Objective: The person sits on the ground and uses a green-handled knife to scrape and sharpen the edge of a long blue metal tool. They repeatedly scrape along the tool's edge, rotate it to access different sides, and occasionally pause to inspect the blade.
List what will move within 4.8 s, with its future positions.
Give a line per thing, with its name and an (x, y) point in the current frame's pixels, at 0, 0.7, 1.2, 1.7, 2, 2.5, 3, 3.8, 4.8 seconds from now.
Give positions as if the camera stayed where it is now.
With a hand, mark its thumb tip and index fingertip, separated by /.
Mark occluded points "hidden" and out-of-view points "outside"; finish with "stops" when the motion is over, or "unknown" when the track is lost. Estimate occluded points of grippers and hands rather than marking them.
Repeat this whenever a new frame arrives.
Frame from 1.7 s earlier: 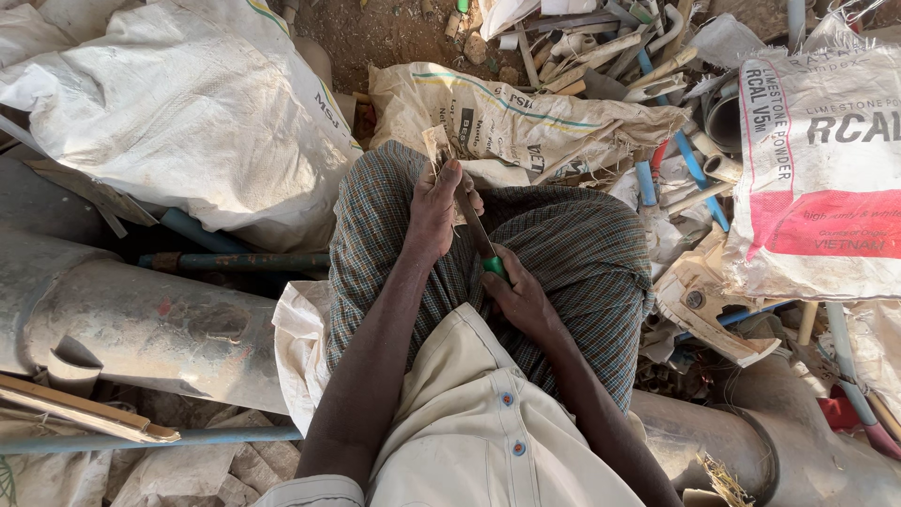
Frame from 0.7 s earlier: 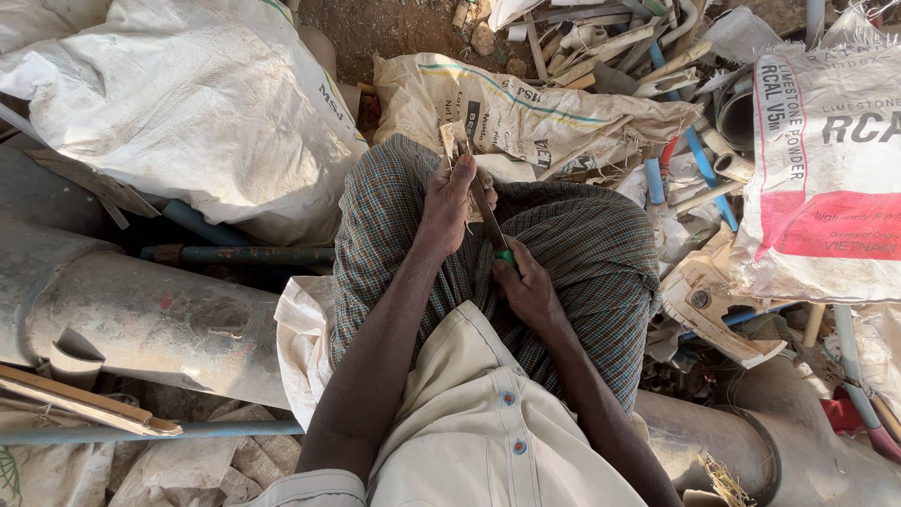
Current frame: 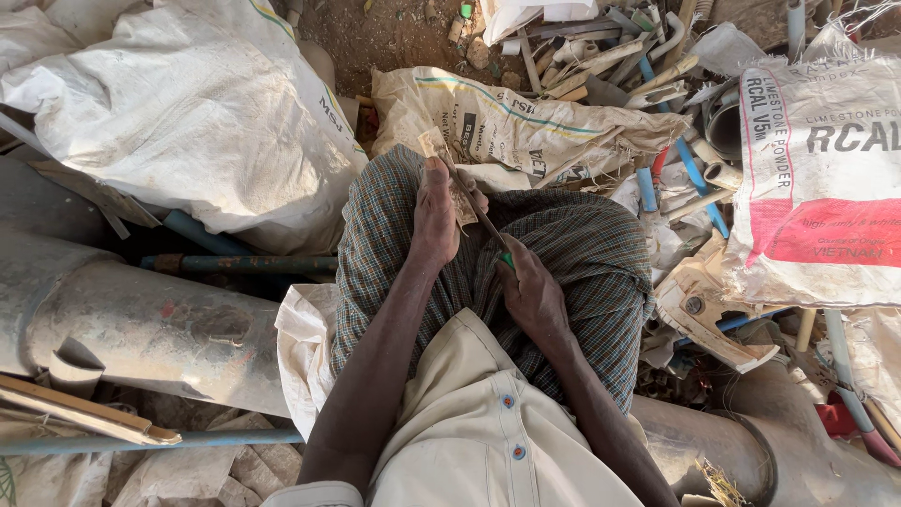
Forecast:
green-handled knife: (491, 231) (488, 220) (466, 234) (493, 210) (495, 204) (484, 225) (476, 221) (485, 228) (485, 230)
dirty beige split plastic pipe piece: (448, 176) (450, 175) (444, 175) (467, 177) (470, 178) (458, 186) (454, 183) (456, 185) (469, 182)
left hand: (430, 167)/(462, 179) (419, 163)/(461, 173) (427, 166)/(469, 167) (440, 166)/(477, 169) (444, 168)/(480, 174) (441, 163)/(473, 163) (405, 156)/(456, 146) (415, 157)/(449, 148) (436, 159)/(458, 151)
right hand: (495, 272)/(501, 242) (489, 260)/(496, 227) (480, 263)/(487, 225) (488, 249)/(496, 214) (490, 249)/(498, 214) (492, 248)/(498, 212) (486, 256)/(493, 218) (494, 260)/(502, 221) (490, 264)/(495, 230)

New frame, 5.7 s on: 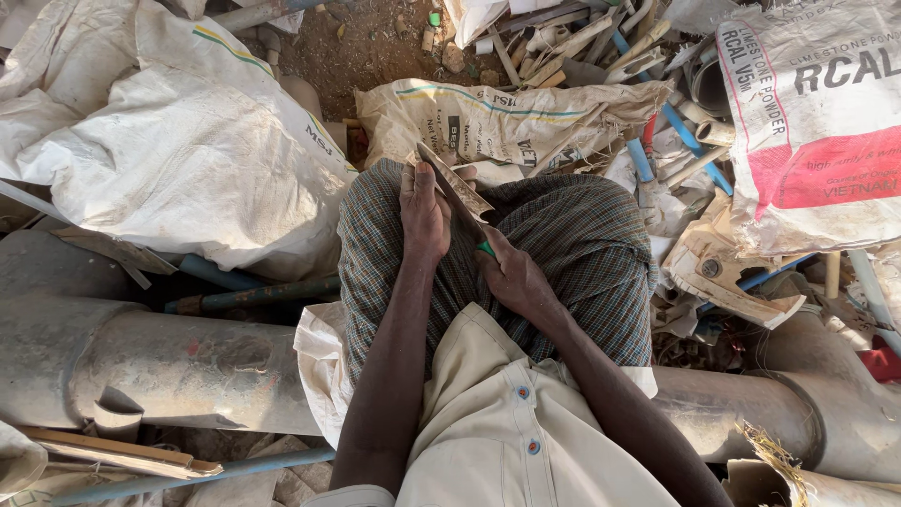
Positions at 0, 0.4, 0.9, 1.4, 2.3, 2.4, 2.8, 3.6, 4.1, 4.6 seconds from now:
green-handled knife: (469, 223) (474, 226) (475, 228) (489, 228) (478, 239) (486, 235) (478, 240) (479, 229) (467, 248) (480, 237)
dirty beige split plastic pipe piece: (453, 183) (450, 191) (446, 194) (454, 200) (448, 198) (451, 200) (450, 198) (440, 193) (428, 202) (441, 206)
right hand: (481, 255)/(485, 224) (489, 259)/(485, 231) (484, 259)/(490, 227) (493, 257)/(492, 230) (496, 265)/(493, 243) (494, 267)/(493, 242) (491, 267)/(489, 249) (487, 268)/(488, 243) (485, 274)/(483, 253) (483, 266)/(482, 242)

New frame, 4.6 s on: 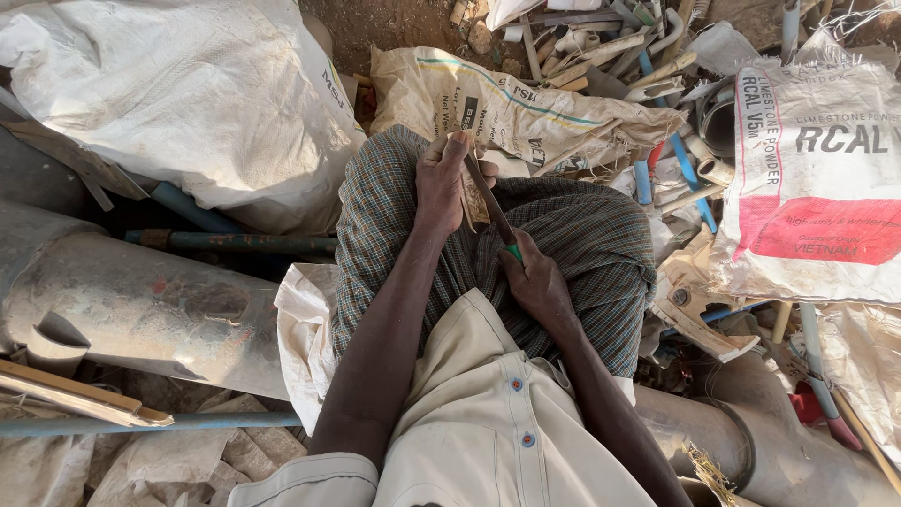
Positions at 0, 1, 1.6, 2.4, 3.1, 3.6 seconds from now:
dirty beige split plastic pipe piece: (472, 183) (473, 162) (463, 156) (463, 159) (464, 157) (458, 146)
left hand: (462, 132)/(478, 139) (441, 123)/(472, 121) (431, 120)/(459, 114) (433, 126)/(459, 116) (430, 124)/(450, 105) (428, 118)/(448, 101)

